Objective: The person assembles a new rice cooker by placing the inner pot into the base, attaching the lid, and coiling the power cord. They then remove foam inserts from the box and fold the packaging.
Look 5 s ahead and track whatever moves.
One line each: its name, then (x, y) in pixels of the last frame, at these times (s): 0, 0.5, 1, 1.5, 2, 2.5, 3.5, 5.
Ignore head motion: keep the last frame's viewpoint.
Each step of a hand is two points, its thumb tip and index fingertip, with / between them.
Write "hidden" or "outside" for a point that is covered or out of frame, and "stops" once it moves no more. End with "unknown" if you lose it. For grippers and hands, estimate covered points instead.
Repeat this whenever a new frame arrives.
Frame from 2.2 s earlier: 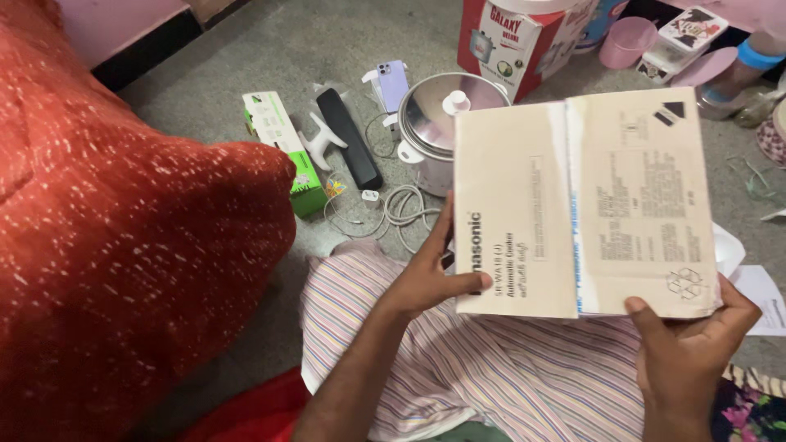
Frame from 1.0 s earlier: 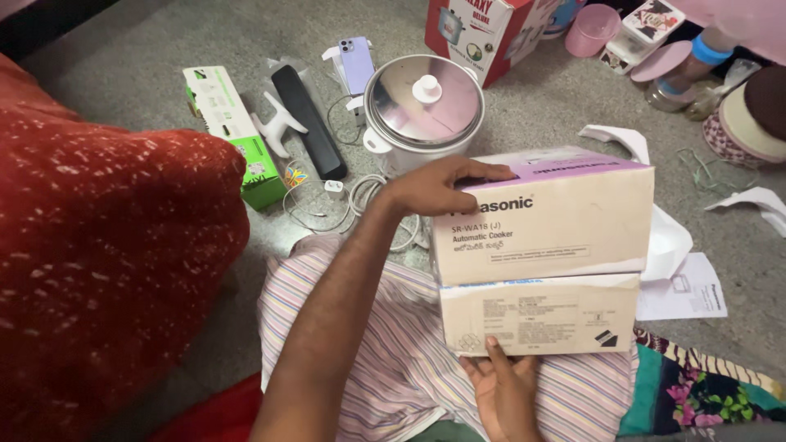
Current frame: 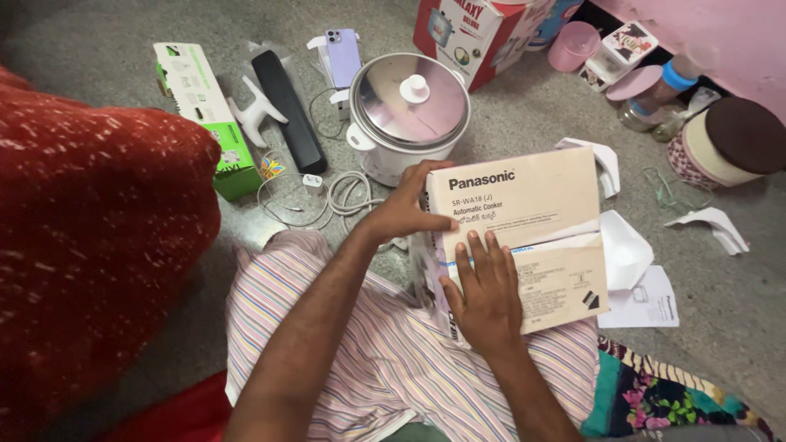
left hand: (451, 228)/(447, 165) (446, 238)/(437, 164) (438, 243)/(433, 165) stops
right hand: (443, 280)/(460, 246) (434, 282)/(456, 244) (454, 278)/(452, 244) (450, 279)/(447, 241) (452, 278)/(445, 244) (483, 274)/(496, 246) (494, 274)/(518, 245) (488, 277)/(504, 249)

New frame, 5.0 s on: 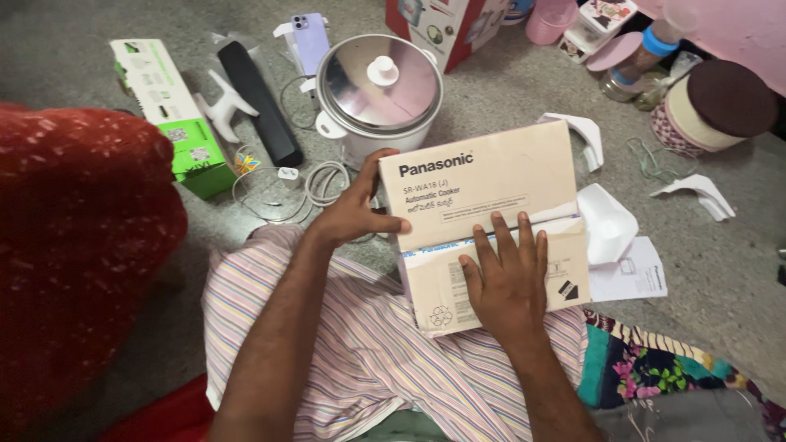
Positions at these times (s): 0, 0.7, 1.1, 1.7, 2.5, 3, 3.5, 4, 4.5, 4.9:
Panasonic cardboard box: (486, 231) (488, 229) (487, 230) (480, 233) (486, 227) (487, 226) (482, 222) (488, 206) (494, 204) (488, 197)
left hand: (406, 231)/(398, 151) (407, 230)/(398, 150) (405, 231)/(399, 153) (398, 235)/(391, 155) (402, 228)/(397, 150) (404, 226)/(398, 149) (403, 224)/(397, 148) (409, 195)/(392, 140) (444, 239)/(403, 160) (424, 216)/(395, 175)
right hand: (462, 260)/(478, 230) (461, 266)/(477, 233) (466, 262)/(489, 227) (467, 258)/(494, 224) (470, 268)/(498, 231) (462, 265)/(484, 227) (514, 257)/(549, 225) (548, 274)/(572, 247) (556, 268)/(584, 246) (545, 274)/(586, 247)

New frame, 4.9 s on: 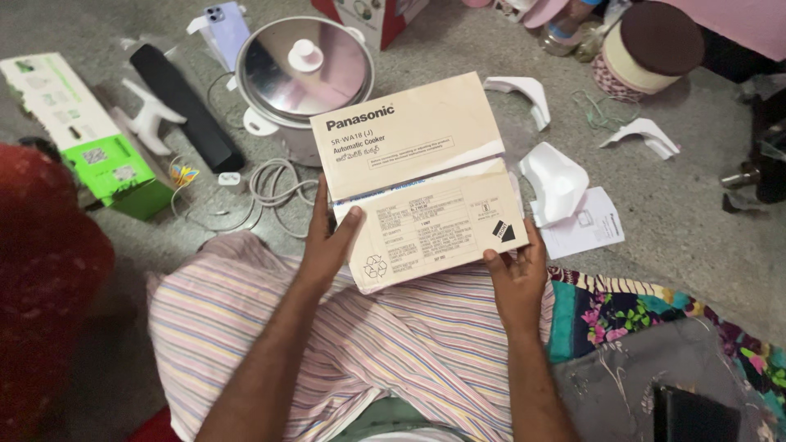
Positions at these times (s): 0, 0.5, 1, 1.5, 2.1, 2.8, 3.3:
Panasonic cardboard box: (420, 182) (381, 190) (381, 199) (388, 201) (395, 188) (398, 177) (400, 176)
left hand: (359, 210)/(326, 172) (303, 214)/(297, 190) (303, 226)/(289, 198) (320, 233)/(286, 197) (329, 231)/(294, 196) (340, 220)/(311, 186) (340, 219)/(311, 184)
right hand: (486, 250)/(522, 218) (443, 276)/(485, 240) (441, 288)/(488, 253) (448, 280)/(492, 249) (421, 287)/(450, 262) (363, 311)/(364, 282) (362, 312)/(359, 282)

